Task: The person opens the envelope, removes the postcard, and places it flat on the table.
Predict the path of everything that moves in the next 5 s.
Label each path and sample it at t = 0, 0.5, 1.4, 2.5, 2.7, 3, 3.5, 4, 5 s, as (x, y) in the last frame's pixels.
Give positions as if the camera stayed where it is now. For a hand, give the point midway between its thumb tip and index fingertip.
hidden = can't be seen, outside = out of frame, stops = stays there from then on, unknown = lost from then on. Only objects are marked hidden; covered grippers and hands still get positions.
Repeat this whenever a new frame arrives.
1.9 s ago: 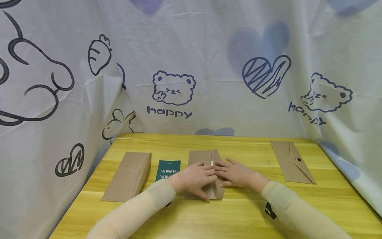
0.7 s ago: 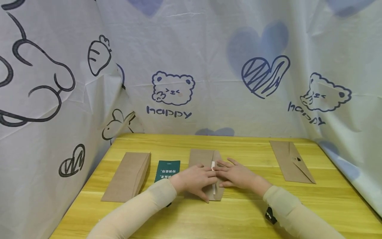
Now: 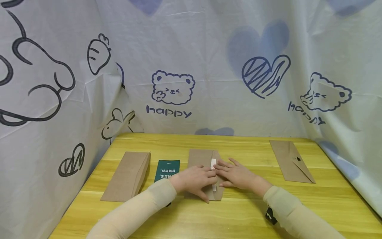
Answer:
white postcard with red stripe: (214, 174) (217, 173) (217, 172) (217, 172) (217, 172) (217, 172) (219, 171) (226, 171) (243, 177)
right hand: (214, 173) (217, 173) (220, 170) (214, 154) (214, 154) (214, 154) (220, 154) (227, 154) (243, 159)

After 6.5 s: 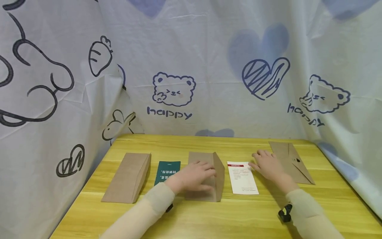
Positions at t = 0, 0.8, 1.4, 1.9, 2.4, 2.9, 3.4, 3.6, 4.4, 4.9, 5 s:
brown envelope with heart clasp: (291, 163) (289, 161) (290, 162) (290, 166) (290, 174) (286, 179) (281, 179) (280, 180) stops
left hand: (213, 179) (246, 169) (269, 175) (279, 179) (281, 183) (279, 184) (273, 185) unknown
right hand: (247, 158) (283, 165) (290, 173) (290, 178) (291, 188) (288, 193) (282, 195) (280, 195) (278, 178) stops

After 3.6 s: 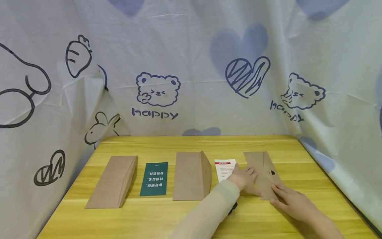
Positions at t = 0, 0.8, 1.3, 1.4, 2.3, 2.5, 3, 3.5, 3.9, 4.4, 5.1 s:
right hand: (265, 189) (263, 173) (264, 172) (265, 172) (276, 172) (276, 173) stops

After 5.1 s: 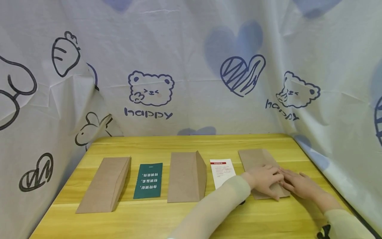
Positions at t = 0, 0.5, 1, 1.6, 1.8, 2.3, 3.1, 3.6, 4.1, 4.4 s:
white postcard with black text: hidden hidden hidden hidden hidden (266, 161) (273, 168) stops
right hand: (272, 174) (271, 173) (267, 171) (265, 173) (266, 173) (267, 172) (273, 170) (273, 168) (273, 154) (269, 151)

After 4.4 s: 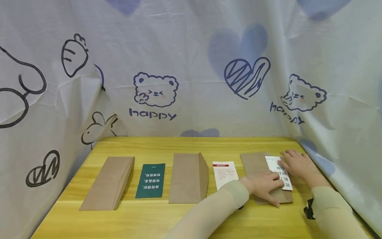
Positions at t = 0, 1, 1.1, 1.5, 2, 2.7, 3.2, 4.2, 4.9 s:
white postcard with black text: (280, 173) (281, 173) (282, 173) (286, 174) (297, 177) (307, 180) (311, 182) (306, 184) (306, 184)
right hand: (274, 155) (272, 156) (273, 156) (278, 154) (288, 157) (297, 159) (299, 161) (294, 167) (292, 163)

